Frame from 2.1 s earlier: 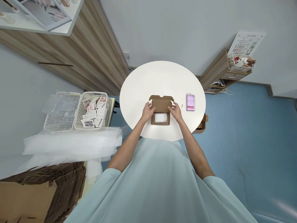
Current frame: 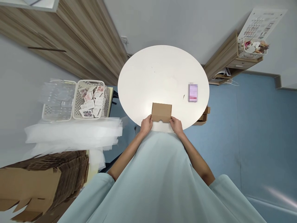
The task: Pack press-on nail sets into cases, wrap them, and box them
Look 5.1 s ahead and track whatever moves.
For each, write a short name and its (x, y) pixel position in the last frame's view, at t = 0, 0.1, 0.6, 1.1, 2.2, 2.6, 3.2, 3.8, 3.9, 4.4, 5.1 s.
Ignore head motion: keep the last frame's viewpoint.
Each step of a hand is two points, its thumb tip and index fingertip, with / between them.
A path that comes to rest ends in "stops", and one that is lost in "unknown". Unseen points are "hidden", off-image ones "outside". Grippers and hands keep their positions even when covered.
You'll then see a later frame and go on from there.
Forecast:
small brown cardboard mailer box: (161, 112) (161, 112) (162, 110) (162, 114) (162, 115) (162, 118) (163, 122) (174, 134) (176, 137) (197, 146) (231, 128)
left hand: (152, 119)/(154, 117) (152, 119)/(154, 116) (152, 118)/(153, 111) (152, 113)/(153, 112) (153, 116)/(152, 112) (153, 119)/(152, 116) (156, 127)/(155, 124) (166, 142)/(163, 137) (168, 145)/(165, 139) (190, 153)/(185, 145) (220, 129)/(217, 127)
right hand: (171, 120)/(167, 119) (171, 120)/(168, 117) (170, 118)/(170, 114) (173, 114)/(171, 114) (172, 115)/(171, 112) (171, 119)/(171, 116) (172, 126)/(171, 124) (186, 141)/(185, 132) (190, 144)/(188, 135) (212, 155)/(209, 148) (245, 135)/(242, 133)

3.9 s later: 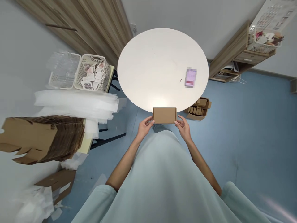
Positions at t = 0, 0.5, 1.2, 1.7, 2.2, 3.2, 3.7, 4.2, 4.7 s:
small brown cardboard mailer box: (164, 115) (182, 126) (218, 119) (219, 110) (212, 106) (209, 103) (199, 101) (203, 102) (203, 102)
left hand: (154, 120)/(154, 116) (175, 131)/(173, 126) (213, 118)/(211, 116) (215, 109)/(214, 106) (206, 104)/(205, 106) (198, 104)/(198, 104) (198, 104)/(198, 104) (203, 110)/(203, 111) (215, 110)/(215, 110)
right hand: (175, 122)/(177, 116) (197, 135)/(196, 130) (237, 124)/(235, 123) (231, 111)/(232, 112) (217, 107)/(217, 108) (212, 104)/(212, 105) (201, 103)/(200, 103) (206, 109)/(204, 110) (221, 113)/(217, 112)

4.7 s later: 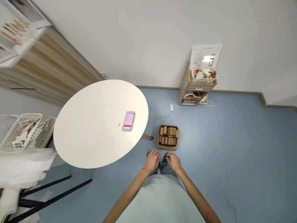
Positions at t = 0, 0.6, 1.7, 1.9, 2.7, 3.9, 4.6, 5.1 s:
left hand: (158, 157)/(160, 155) (110, 170)/(117, 163) outside outside outside outside outside outside
right hand: (167, 157)/(165, 156) (137, 161)/(134, 157) outside outside outside outside outside outside

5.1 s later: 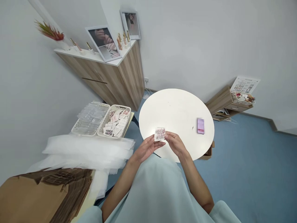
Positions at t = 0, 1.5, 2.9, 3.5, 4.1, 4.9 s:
card of pink press-on nails: (160, 134) (160, 136) (163, 140) (167, 139) (164, 134) (153, 137)
left hand: (155, 138)/(162, 135) (162, 142)/(159, 134) (157, 137)/(157, 136) (162, 138)/(161, 132) (166, 138)/(161, 125) (152, 139)/(150, 131)
right hand: (164, 134)/(162, 137) (167, 131)/(166, 134) (172, 145)/(171, 143) (174, 147)/(175, 144) (170, 140)/(171, 141) (158, 135)/(157, 138)

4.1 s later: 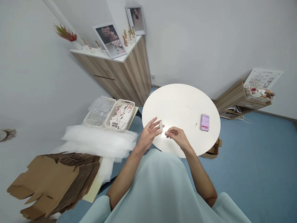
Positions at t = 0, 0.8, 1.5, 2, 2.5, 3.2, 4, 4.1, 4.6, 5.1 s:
card of pink press-on nails: (161, 126) (154, 131) stops
clear hinged plastic case: hidden hidden hidden hidden (83, 122) (118, 120) (165, 134) (165, 135) (158, 139) (159, 135)
left hand: (161, 131)/(158, 117) (152, 133)/(152, 125) (139, 130)/(140, 123) (93, 122)/(90, 117) (90, 126)/(86, 120) (117, 126)/(115, 115) (165, 139)/(164, 129) (165, 141)/(164, 130) (159, 145)/(159, 132) (156, 136)/(157, 132)
right hand: (165, 133)/(167, 134) (159, 129)/(158, 132) (151, 127)/(152, 129) (119, 118)/(122, 120) (114, 120)/(118, 123) (116, 123)/(122, 118) (164, 137)/(166, 128) (164, 138)/(165, 128) (159, 143)/(159, 132) (159, 142)/(161, 132)

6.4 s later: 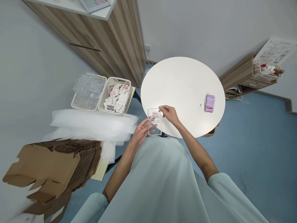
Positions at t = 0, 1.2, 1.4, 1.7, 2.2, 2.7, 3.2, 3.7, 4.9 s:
card of pink press-on nails: (156, 115) (162, 114) (168, 111) (171, 112) (165, 124) (167, 123) (170, 127) (170, 124) (168, 119)
clear hinged plastic case: (155, 122) (149, 123) (156, 121) (163, 118) (165, 117) (166, 116) (170, 121) (170, 122) (168, 119)
left hand: (152, 125)/(152, 116) (147, 125)/(146, 118) (152, 123)/(152, 116) (158, 120)/(160, 112) (161, 119)/(162, 110) (162, 119)/(162, 110) (166, 122)/(167, 114) (162, 116)/(166, 114) (163, 123)/(161, 118)
right hand: (158, 108)/(159, 109) (165, 114)/(165, 113) (172, 112)/(172, 110) (177, 113)/(178, 112) (171, 121)/(170, 119) (171, 119)/(169, 119) (177, 107)/(175, 110) (179, 121)/(175, 118) (172, 125)/(172, 128)

